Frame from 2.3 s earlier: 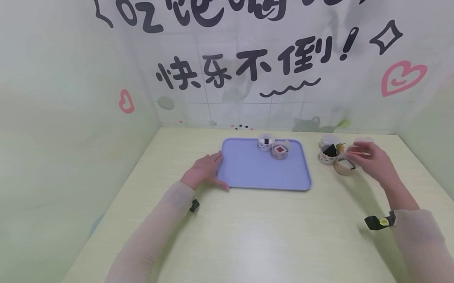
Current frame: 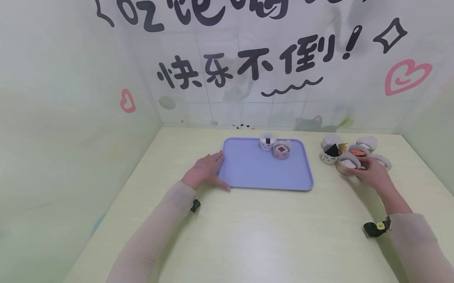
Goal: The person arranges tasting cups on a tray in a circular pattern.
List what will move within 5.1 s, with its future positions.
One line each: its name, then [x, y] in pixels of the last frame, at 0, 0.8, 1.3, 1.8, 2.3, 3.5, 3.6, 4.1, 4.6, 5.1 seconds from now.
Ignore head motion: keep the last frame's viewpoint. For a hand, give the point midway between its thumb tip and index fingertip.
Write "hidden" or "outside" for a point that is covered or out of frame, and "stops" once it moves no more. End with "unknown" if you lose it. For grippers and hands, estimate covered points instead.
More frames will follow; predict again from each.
beige tasting cup with white food: [348, 164] [348, 165] [350, 167] [348, 165] [339, 161] [310, 159] [309, 159] [303, 159] [297, 160] [290, 161]
right hand: [344, 163] [346, 164] [350, 166] [346, 165] [334, 162] [306, 158] [304, 158] [299, 158] [292, 159] [286, 159]

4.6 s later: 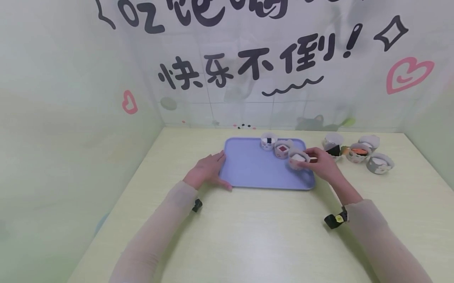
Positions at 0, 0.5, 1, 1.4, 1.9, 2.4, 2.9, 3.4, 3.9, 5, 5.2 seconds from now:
beige tasting cup with white food: [298, 160] [292, 160] [288, 161] stops
right hand: [294, 158] [288, 158] [284, 159] [282, 160] [281, 159] [282, 159] [286, 159] [295, 156] [306, 155] [334, 152] [339, 151]

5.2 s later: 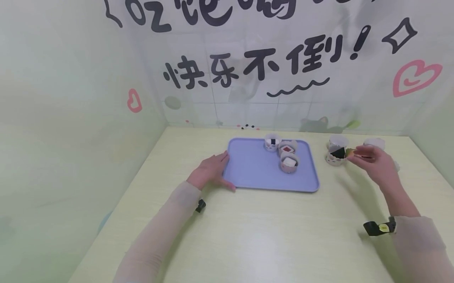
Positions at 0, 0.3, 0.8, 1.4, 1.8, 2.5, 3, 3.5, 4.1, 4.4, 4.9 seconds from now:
right hand: [344, 154] [353, 150] [367, 148] [388, 148] [393, 152] [384, 164] [385, 165] [386, 165] [382, 164] [380, 164] [374, 164]

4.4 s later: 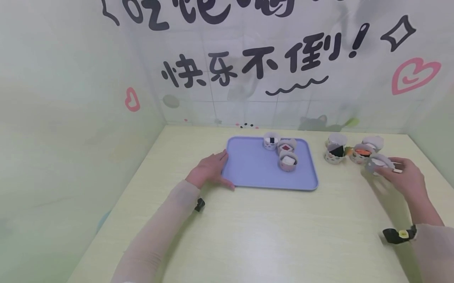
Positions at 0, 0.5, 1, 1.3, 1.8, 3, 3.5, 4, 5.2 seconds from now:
grey tasting cup with white food: [379, 164] [375, 164] [368, 164] [365, 163] [358, 166] [337, 168] [323, 168] [311, 170] [291, 173]
right hand: [379, 162] [372, 162] [367, 163] [363, 163] [356, 165] [332, 166] [318, 167] [306, 168] [286, 172]

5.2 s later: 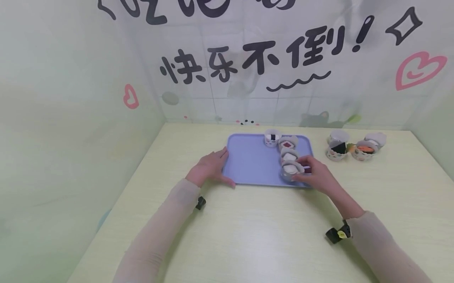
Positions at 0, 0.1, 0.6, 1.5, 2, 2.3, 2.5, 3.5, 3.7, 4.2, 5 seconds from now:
right hand: [287, 169] [287, 169] [286, 171] [286, 171] [291, 171] [296, 169] [299, 168] [316, 162] [319, 160] [327, 158] [336, 154]

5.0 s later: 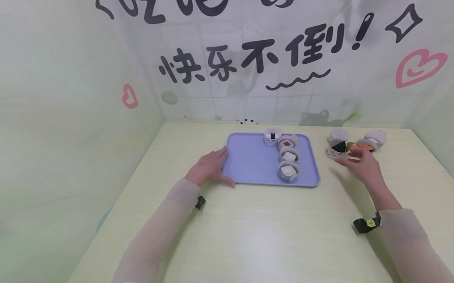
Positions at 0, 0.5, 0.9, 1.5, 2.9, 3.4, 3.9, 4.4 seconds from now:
patterned tasting cup with black triangle: [338, 150] [338, 150] [338, 150] [338, 150] [335, 152] [331, 153] [328, 153] [323, 151]
right hand: [336, 153] [340, 149] [335, 151] [336, 147] [333, 147] [330, 148] [326, 148] [321, 147]

